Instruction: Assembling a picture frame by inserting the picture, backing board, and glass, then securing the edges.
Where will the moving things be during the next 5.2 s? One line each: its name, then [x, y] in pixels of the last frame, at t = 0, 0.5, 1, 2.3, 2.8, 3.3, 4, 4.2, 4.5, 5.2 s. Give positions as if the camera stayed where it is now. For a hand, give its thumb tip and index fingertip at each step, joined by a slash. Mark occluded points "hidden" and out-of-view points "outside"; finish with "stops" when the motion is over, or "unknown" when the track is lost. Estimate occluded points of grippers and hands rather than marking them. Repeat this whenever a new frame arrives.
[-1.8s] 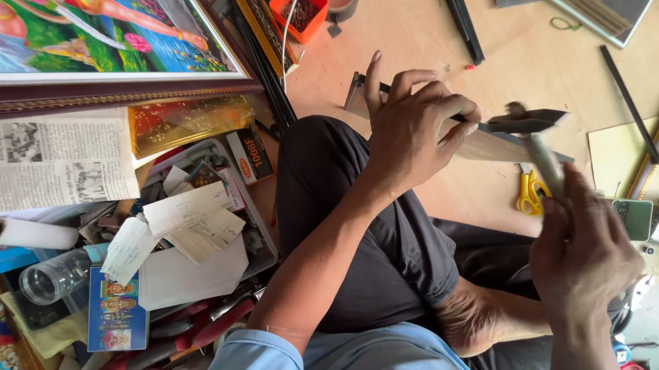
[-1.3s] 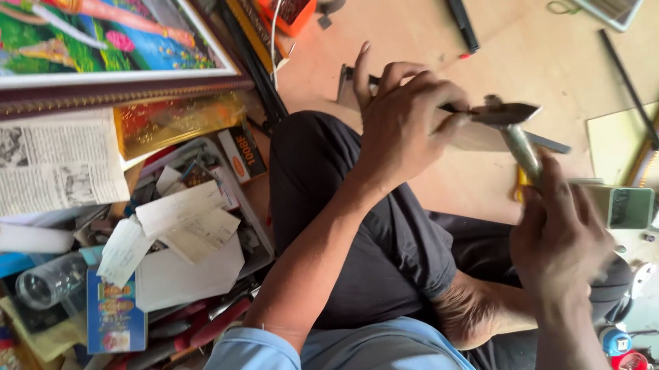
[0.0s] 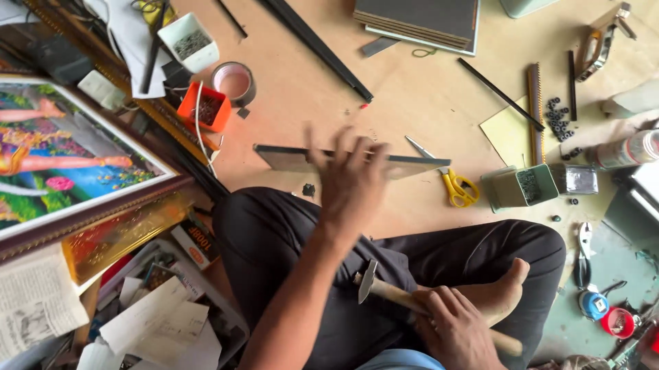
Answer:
picture panel with glass and backing board: [352, 162] [356, 148] [376, 154] [384, 162] [385, 175] [369, 181] [368, 177] [379, 181] [377, 180] [362, 182]
short black edging strip: [501, 95] [494, 92] [507, 84] [543, 168] [551, 188] [465, 181] [397, 167] [390, 164] [386, 163] [378, 164]
left hand: [397, 166]/[385, 151] [293, 147]/[288, 144] [296, 132]/[303, 134] [348, 125]/[342, 115] [295, 132]/[300, 135] [291, 139]/[303, 137] [297, 136]/[313, 138] [299, 135]/[315, 138] [293, 136]/[306, 132] [279, 162]/[287, 143]
right hand: [419, 315]/[420, 293] [528, 118]/[537, 108] [535, 120]/[541, 118] [535, 170]/[534, 160] [490, 176]/[490, 169] [386, 165]/[386, 157] [363, 160]/[361, 152] [437, 173]/[437, 168] [457, 183]/[455, 172] [467, 186]/[457, 176]

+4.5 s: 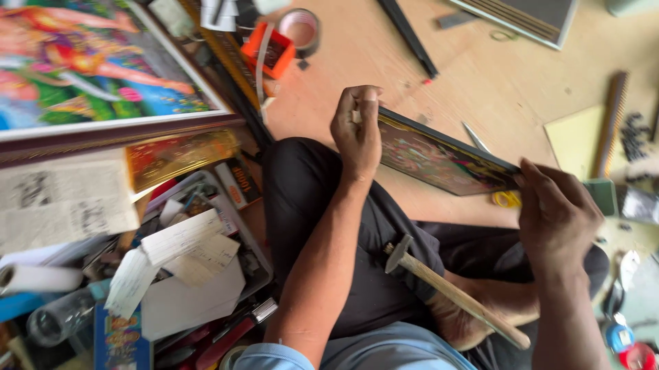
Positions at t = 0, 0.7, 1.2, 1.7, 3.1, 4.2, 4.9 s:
picture panel with glass and backing board: [438, 156] [420, 155] [420, 155] [424, 155] [435, 154] [433, 153] [438, 150]
left hand: [362, 93]/[374, 93] [341, 118]/[354, 100] [343, 112]/[344, 109] [311, 98]/[311, 67] [442, 151]/[439, 132] [438, 149]/[439, 130] [434, 149]/[442, 129]
right hand: [523, 176]/[525, 164] [532, 183]/[524, 170] [530, 180]/[524, 169] [527, 179]/[523, 169] [511, 175]/[518, 163] [605, 202]/[605, 196] [632, 198]/[631, 192]

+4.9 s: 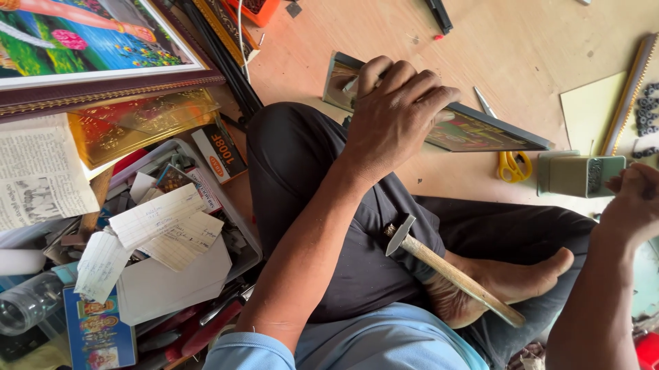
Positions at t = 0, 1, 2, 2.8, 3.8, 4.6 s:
picture panel with glass and backing board: [448, 115] [416, 105] [412, 106] [448, 117] [458, 118] [443, 121]
wooden-handled hammer: [455, 274] [455, 274] [455, 274] [515, 222] [577, 187] [529, 162]
short black edging strip: [461, 108] [438, 99] [433, 99] [453, 111] [465, 111] [452, 110]
left hand: [443, 114]/[455, 91] [434, 95]/[447, 91] [449, 105]/[446, 99] [458, 107]/[451, 102] [463, 110]/[458, 99] [448, 108]/[453, 100]
right hand: [630, 176]/[630, 170] [461, 101]/[470, 104] [443, 131]/[456, 97] [504, 248]/[511, 226] [574, 202]/[594, 174] [557, 206]/[554, 175]

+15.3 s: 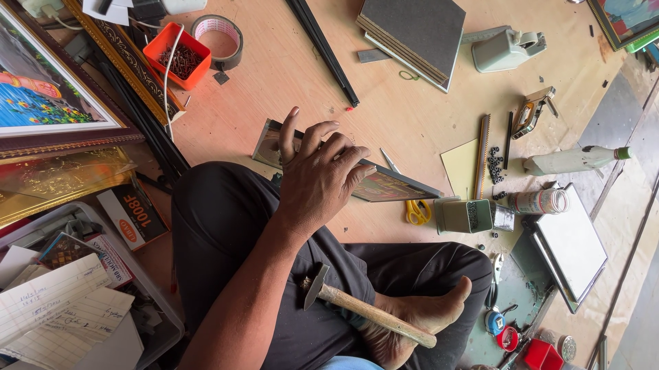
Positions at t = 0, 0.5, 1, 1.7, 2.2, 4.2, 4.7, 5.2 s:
picture panel with glass and backing board: [355, 175] [354, 175] [359, 178] [359, 173] [359, 176] [350, 160] [355, 174] [342, 152]
short black edging strip: [367, 164] [363, 163] [366, 168] [368, 162] [367, 171] [356, 144] [359, 166] [348, 136]
long thin black edging strip: [631, 250] [631, 250] [631, 250] [631, 250] hidden [505, 188] [637, 242] [637, 242]
left hand: [374, 168]/[364, 154] [371, 169]/[361, 153] [375, 173]/[365, 156] [378, 167]/[367, 151] [373, 168]/[358, 153] [294, 103]/[287, 92] [292, 119]/[285, 104] [276, 112]/[267, 104]
right hand: [477, 312]/[461, 324] [467, 321]/[445, 340] [453, 335]/[467, 316] outside [446, 329]/[429, 312] [528, 296]/[539, 294] [497, 195]/[504, 186] [491, 222]/[498, 214]

